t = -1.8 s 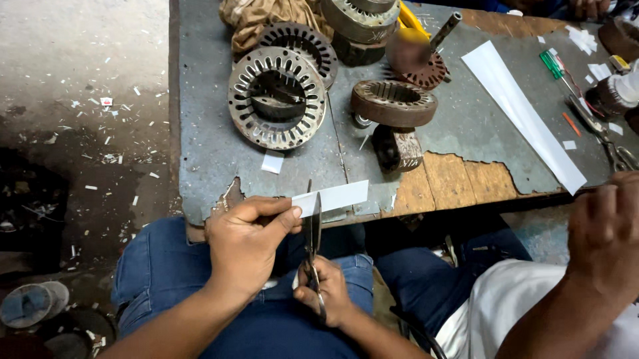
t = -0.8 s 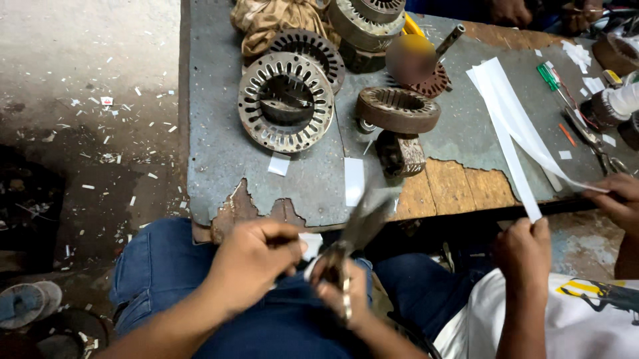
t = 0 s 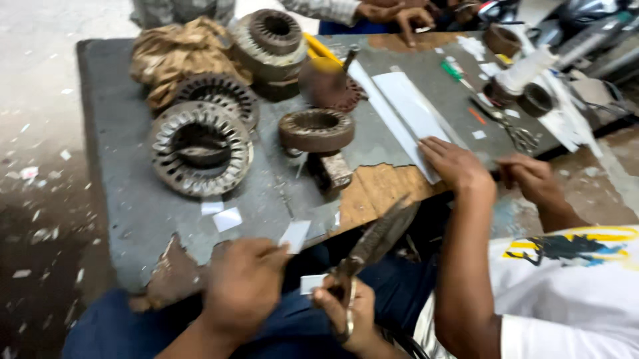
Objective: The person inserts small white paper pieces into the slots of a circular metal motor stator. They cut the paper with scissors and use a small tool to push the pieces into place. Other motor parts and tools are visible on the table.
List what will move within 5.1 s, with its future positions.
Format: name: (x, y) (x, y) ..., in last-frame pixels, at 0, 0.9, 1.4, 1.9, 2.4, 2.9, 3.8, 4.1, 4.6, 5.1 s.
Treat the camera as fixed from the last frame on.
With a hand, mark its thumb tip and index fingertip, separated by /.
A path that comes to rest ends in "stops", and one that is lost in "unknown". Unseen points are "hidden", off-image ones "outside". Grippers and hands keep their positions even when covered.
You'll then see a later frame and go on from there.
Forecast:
large metal scissors: (354, 264) (314, 281) (272, 282) (266, 280) (267, 278) (307, 245) (292, 191) stops
white paper strip: (295, 237) (264, 235) (256, 228) (260, 232) (262, 228) (279, 205) stops
small white paper piece: (313, 284) (241, 244) (234, 238) (238, 241) (239, 243) (243, 266) (249, 307) (257, 299) (246, 296) (246, 278)
left hand: (281, 264)/(280, 250) (230, 259)/(229, 250) (225, 248)/(223, 239) (231, 250)/(229, 243) (232, 252)/(229, 243) (207, 234)/(202, 229) (237, 302)/(241, 285) (247, 309)/(251, 292) (243, 306)/(243, 298) (237, 296)/(225, 266)
right hand: (317, 293)/(319, 291) (279, 294)/(288, 291) (264, 335)/(277, 318) (254, 329)/(268, 316) (251, 323)/(270, 321) (307, 292)/(317, 282) (260, 318)/(263, 302) (268, 305)/(270, 296) (256, 307)/(261, 296) (261, 281)/(274, 277)

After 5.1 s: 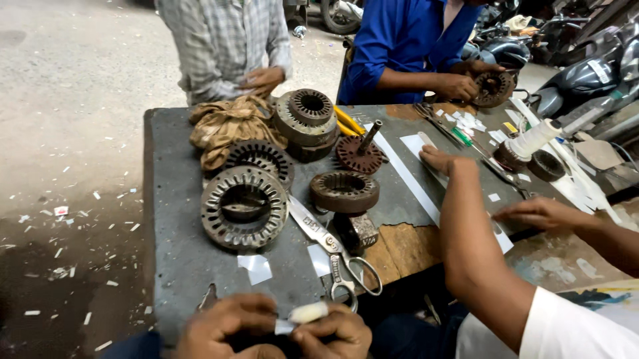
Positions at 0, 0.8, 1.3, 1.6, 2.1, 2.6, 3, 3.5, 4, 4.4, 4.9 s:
stator ring with white slot liners: (244, 207) (241, 199) (201, 314) (181, 335) (197, 333) (197, 333) (214, 328) (243, 289) (243, 296) stops
small white paper piece: (284, 327) (276, 345) outside (234, 347) (230, 343) (231, 345) hidden hidden hidden hidden hidden
small white paper piece: (257, 265) (257, 265) (257, 265) (257, 265) (257, 265) (257, 265) (257, 265) (304, 294) (289, 316) (295, 317) (278, 348)
left hand: (276, 346)/(265, 313) (233, 206)/(220, 169) (145, 281)/(158, 275) (129, 349)/(133, 324) (193, 358)/(163, 334) outside/(157, 339) (219, 355)/(174, 326) (242, 330)/(262, 300) (286, 337)/(286, 315) (289, 345)/(282, 336) (269, 353)/(265, 343)
right hand: (296, 330)/(309, 327) (422, 157)/(426, 162) (294, 332)/(303, 322) (252, 348)/(263, 346) (234, 355)/(243, 344) (236, 351)/(235, 335) (261, 323)/(266, 275) (312, 294)/(316, 285) (308, 306)/(311, 292) (300, 345)/(309, 311) outside/(296, 341)

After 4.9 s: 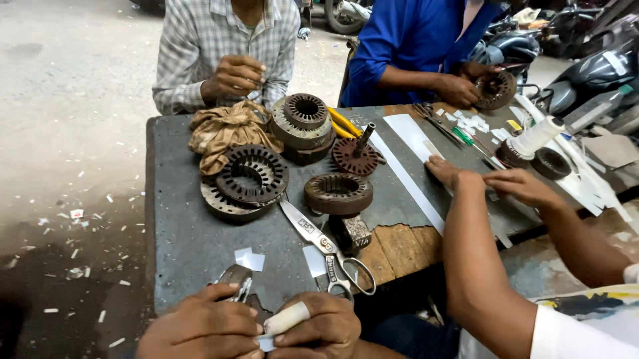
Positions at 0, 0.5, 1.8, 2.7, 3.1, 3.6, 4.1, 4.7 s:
stator ring with white slot liners: (232, 291) (200, 318) (230, 299) (187, 334) (190, 334) (193, 339) (199, 338) (211, 322)
small white paper piece: (266, 343) (249, 323) (266, 306) (224, 347) (230, 342) (232, 351) (232, 349) hidden
left hand: (257, 348)/(253, 338) (204, 306)/(206, 263) (263, 326)/(253, 311) (185, 347)/(178, 282) (194, 350)/(186, 283) (199, 357)/(190, 287) outside/(196, 288) (234, 346)/(214, 278)
right hand: (277, 355)/(286, 337) (265, 325)/(271, 320) (283, 319)/(297, 315) (237, 350)/(249, 349) (234, 345)/(246, 346) outside/(241, 339) (233, 357)/(236, 339) (254, 269)/(261, 247)

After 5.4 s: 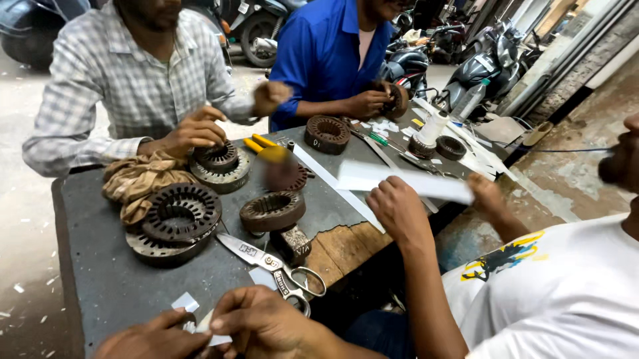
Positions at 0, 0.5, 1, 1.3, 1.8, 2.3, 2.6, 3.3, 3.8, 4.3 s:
stator ring with white slot liners: (182, 329) (182, 328) (188, 327) (192, 333) outside outside outside outside outside outside
small white paper piece: (185, 303) (185, 303) (185, 303) (185, 303) (185, 303) (185, 303) (185, 303) (185, 303) (273, 326) hidden
small white paper piece: (219, 338) (207, 339) (205, 345) (209, 349) outside outside outside hidden hidden hidden
left hand: (192, 354)/(206, 334) (182, 354)/(198, 335) (185, 357)/(193, 347) outside/(196, 354) outside/(107, 336) outside/(88, 358) outside/(93, 358) outside/(104, 350) (164, 358)/(151, 333) (170, 358)/(167, 340)
right hand: (220, 317)/(221, 315) (222, 347)/(223, 331) (220, 353)/(220, 337) (219, 351)/(223, 344) outside outside outside (197, 358)/(192, 332) (288, 125)/(286, 124) (201, 216)/(181, 213)

